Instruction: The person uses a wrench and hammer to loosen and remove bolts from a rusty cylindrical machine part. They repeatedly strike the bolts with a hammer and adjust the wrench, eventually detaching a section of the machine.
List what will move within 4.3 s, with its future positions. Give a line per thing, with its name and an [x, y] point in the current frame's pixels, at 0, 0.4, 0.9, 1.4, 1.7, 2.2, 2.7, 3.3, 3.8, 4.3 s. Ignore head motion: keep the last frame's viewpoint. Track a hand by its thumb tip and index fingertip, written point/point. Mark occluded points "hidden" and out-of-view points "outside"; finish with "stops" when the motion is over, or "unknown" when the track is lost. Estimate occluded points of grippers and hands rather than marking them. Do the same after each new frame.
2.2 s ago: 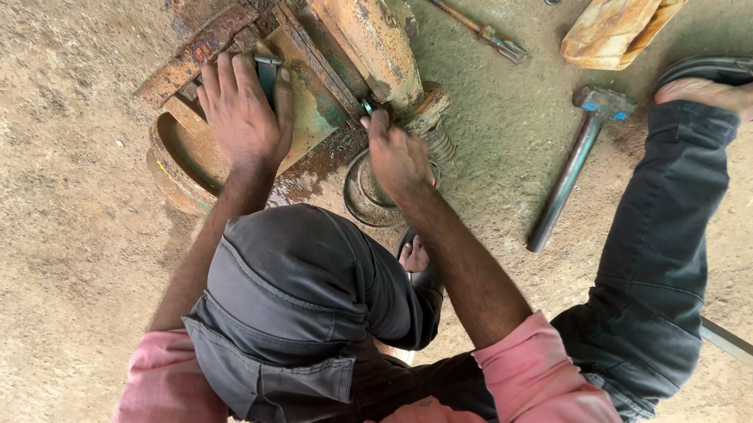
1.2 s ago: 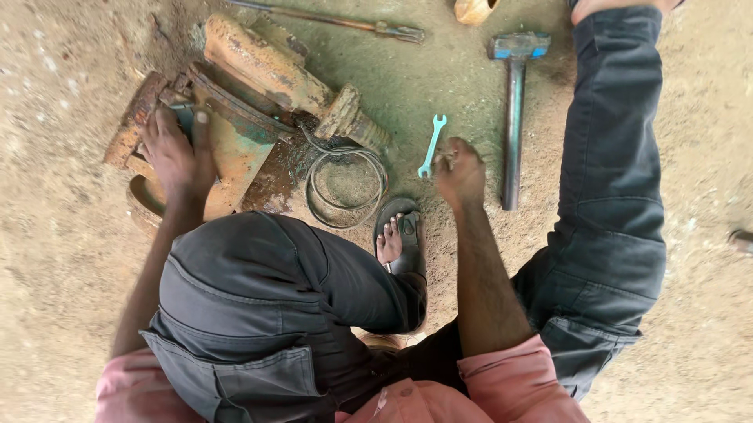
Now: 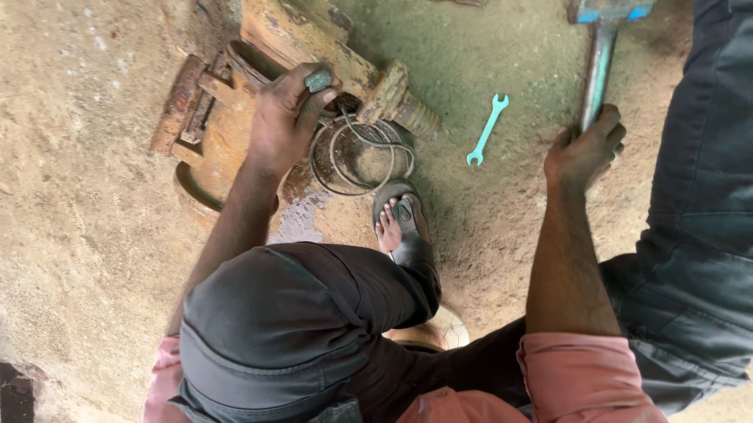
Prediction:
steel sledgehammer with blue marks: [595, 88] [588, 85] [541, 132] [532, 156] [471, 170] [499, 154] [490, 157] [491, 163] [481, 165] [481, 166]
flat steel chisel: [318, 85] hidden hidden hidden hidden [359, 109] [338, 90] [320, 84] stops
left hand: [332, 91]/[332, 81] [359, 129]/[378, 111] [382, 141]/[391, 118] [381, 124]/[390, 100] [377, 125]/[384, 110] [411, 134]/[411, 128] [338, 96]/[348, 83] [336, 87]/[337, 79] stops
right hand: [564, 133]/[612, 106] [563, 111]/[584, 109] [485, 177]/[495, 174] [497, 178]/[504, 187] [468, 184]/[483, 169] [484, 176]/[486, 182] [477, 176]/[484, 181] [476, 179]/[481, 182] [469, 180]/[476, 180] [467, 180]/[475, 177]

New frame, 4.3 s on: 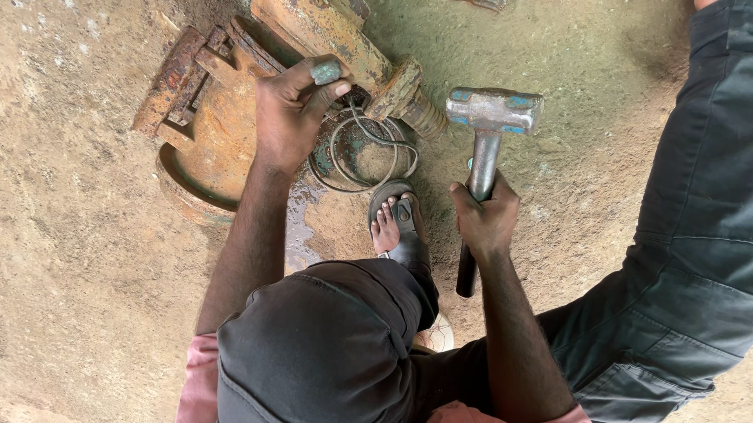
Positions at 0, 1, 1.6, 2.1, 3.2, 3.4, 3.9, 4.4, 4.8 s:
steel sledgehammer with blue marks: [482, 174] [462, 142] [536, 167] [523, 166] [559, 181] [736, 279] [490, 164] [514, 164] [498, 168]
flat steel chisel: [326, 75] [363, 89] [326, 71] [328, 70] [369, 96] [373, 100] [360, 87] [346, 73] [335, 62]
left hand: [348, 82]/[345, 69] [360, 86]/[368, 74] [347, 78]/[346, 66] [345, 76]/[344, 66] [359, 91]/[366, 82] [366, 100]/[372, 82] [380, 126]/[392, 110] [377, 106]/[384, 100] [350, 71]/[344, 59]
right hand: [461, 185]/[469, 182] [468, 159]/[474, 157] [498, 181]/[509, 186] [488, 180]/[499, 188] [509, 194]/[522, 222] [671, 235]/[675, 232] [464, 186]/[469, 189] [482, 180]/[490, 184] [470, 182]/[478, 188]

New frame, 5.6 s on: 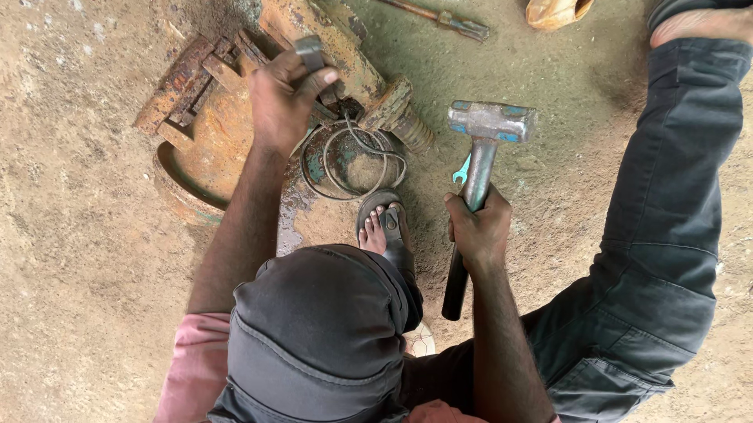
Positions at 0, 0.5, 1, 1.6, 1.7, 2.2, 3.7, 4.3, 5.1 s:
steel sledgehammer with blue marks: [476, 186] [546, 170] [439, 173] [490, 181] [489, 181] [594, 119] [483, 177] [652, 71] [488, 179]
flat steel chisel: [314, 63] [361, 93] [360, 101] [324, 75] [325, 74] [349, 79] [327, 63] [354, 71] [282, 73]
left hand: [332, 68]/[334, 69] [356, 90]/[356, 85] [353, 94]/[356, 85] [342, 84]/[338, 78] [342, 84]/[338, 77] [356, 90]/[352, 76] [338, 72]/[337, 61] [354, 81]/[349, 80] [314, 78]/[302, 63]
right hand: [450, 197]/[460, 203] [504, 180]/[509, 186] [426, 192]/[434, 181] [458, 196]/[467, 200] [457, 197]/[466, 201] [538, 156]/[547, 168] [459, 196]/[470, 195] [594, 56]/[591, 60] [467, 192]/[478, 195]

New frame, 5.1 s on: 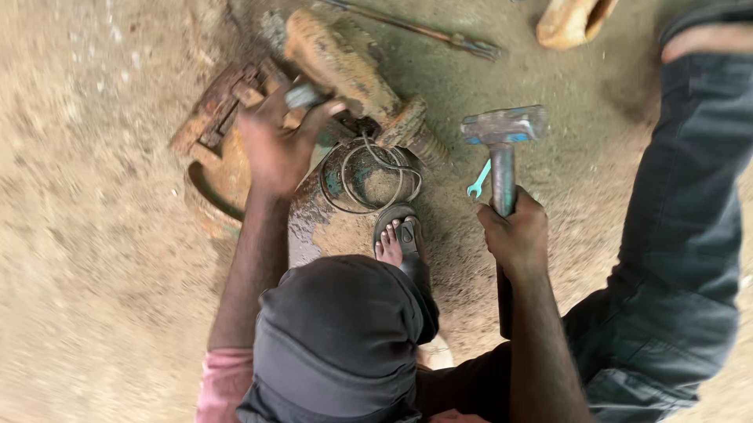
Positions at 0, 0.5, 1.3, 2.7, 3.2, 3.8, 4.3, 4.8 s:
steel sledgehammer with blue marks: [504, 194] [495, 202] [525, 176] [520, 171] stops
flat steel chisel: [306, 98] [354, 103] [274, 125] [473, 201] [475, 207] hidden hidden [473, 221]
rusty cylindrical pump with cable: [288, 123] [288, 123] [288, 123] [288, 123] [288, 123] [299, 128] [300, 127] [303, 150]
left hand: [335, 101]/[324, 87] [356, 119]/[355, 120] [261, 113]/[261, 109] [369, 197]/[370, 186] [324, 199]/[324, 188] [270, 263]/[266, 258] [192, 211]/[209, 189] [216, 210]/[235, 185]
right hand: [483, 206]/[494, 209] [475, 217]/[481, 220] [505, 202]/[529, 186] [457, 213]/[464, 212] [467, 217]/[482, 205] [419, 155]/[436, 113] [414, 158]/[436, 117] [438, 159]/[449, 107]

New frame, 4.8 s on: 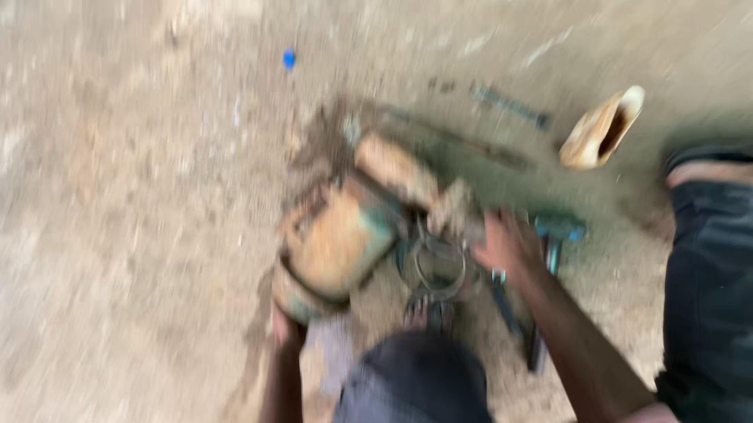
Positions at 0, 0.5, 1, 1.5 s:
rusty cylindrical pump with cable: [359, 223] [370, 244] [334, 193] [305, 186]
left hand: [274, 263]/[293, 244] [261, 291]/[285, 289] [222, 245]/[247, 249] [301, 231]/[279, 196]
right hand: [474, 249]/[487, 206] [492, 283]/[511, 251] [399, 127]/[418, 97] [343, 123]/[357, 73]

